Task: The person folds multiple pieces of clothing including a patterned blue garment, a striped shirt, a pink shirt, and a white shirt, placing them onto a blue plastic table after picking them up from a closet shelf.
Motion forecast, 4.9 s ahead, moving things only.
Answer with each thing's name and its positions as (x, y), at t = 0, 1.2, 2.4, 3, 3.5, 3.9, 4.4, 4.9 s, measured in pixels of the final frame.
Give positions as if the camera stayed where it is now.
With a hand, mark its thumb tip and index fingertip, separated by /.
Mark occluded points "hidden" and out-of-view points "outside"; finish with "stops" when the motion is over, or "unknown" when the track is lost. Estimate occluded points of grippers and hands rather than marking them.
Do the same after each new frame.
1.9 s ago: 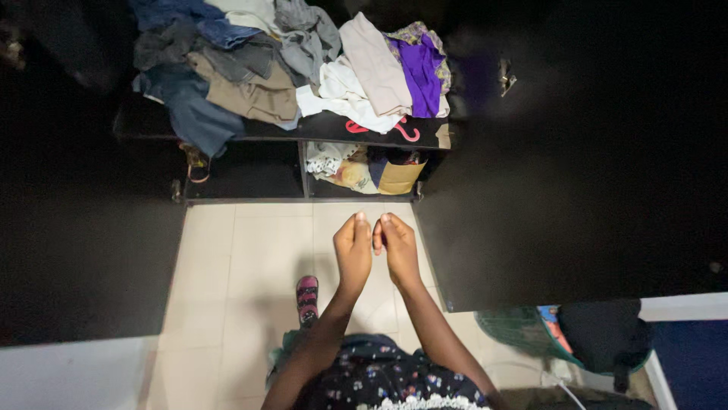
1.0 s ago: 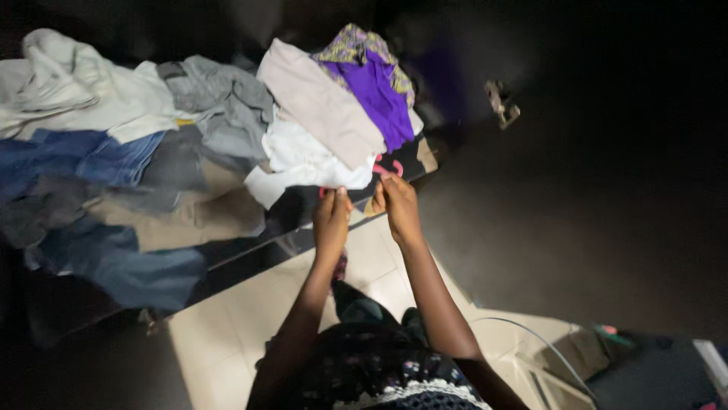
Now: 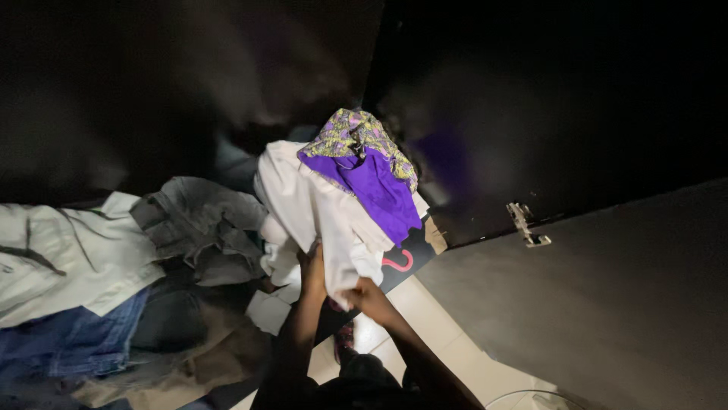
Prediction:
pale pinkish-white garment: (321, 225) (340, 271) (470, 390) outside outside outside outside outside
left hand: (318, 243)/(306, 242) (316, 261)/(330, 273) outside/(452, 376) outside outside outside outside outside
right hand: (344, 294)/(340, 295) (342, 267)/(351, 249) outside outside outside outside outside outside

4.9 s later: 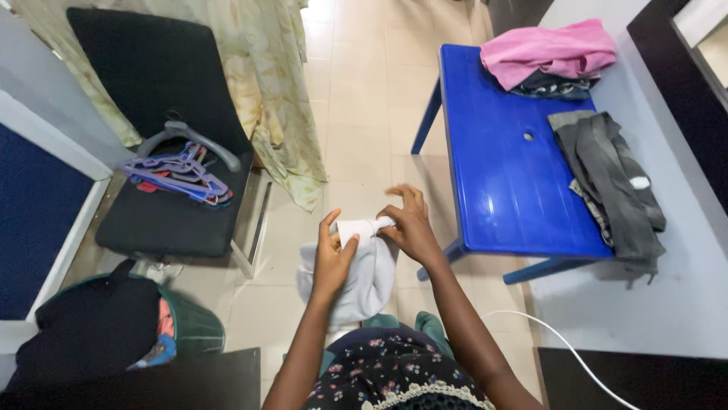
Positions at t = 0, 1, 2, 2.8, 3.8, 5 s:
pale pinkish-white garment: (355, 271) (420, 136) (423, 41) (503, 1) (546, 58) (572, 31)
left hand: (356, 238)/(338, 211) (420, 101)/(419, 87) (416, 17)/(416, 17) outside (545, 41)/(533, 47) (549, 8)/(563, 4)
right hand: (380, 230)/(381, 216) (430, 118)/(439, 111) (432, 13)/(438, 11) outside (528, 46)/(532, 42) (542, 27)/(558, 32)

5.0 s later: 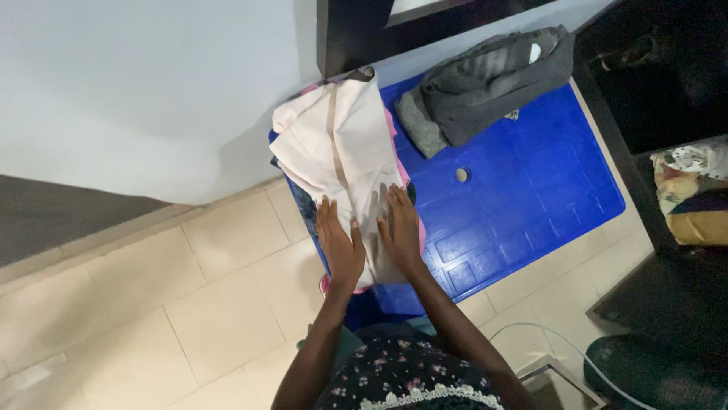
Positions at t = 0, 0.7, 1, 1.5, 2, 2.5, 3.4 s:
pale pinkish-white garment: (346, 165) (355, 174) (356, 187) (356, 187) hidden hidden hidden
left hand: (354, 222)/(332, 200) (373, 258)/(356, 241) (434, 295)/(426, 269) (616, 305)/(626, 304) outside outside outside
right hand: (379, 218)/(388, 192) (391, 262)/(399, 236) (462, 287)/(460, 262) (680, 350)/(671, 340) outside outside outside

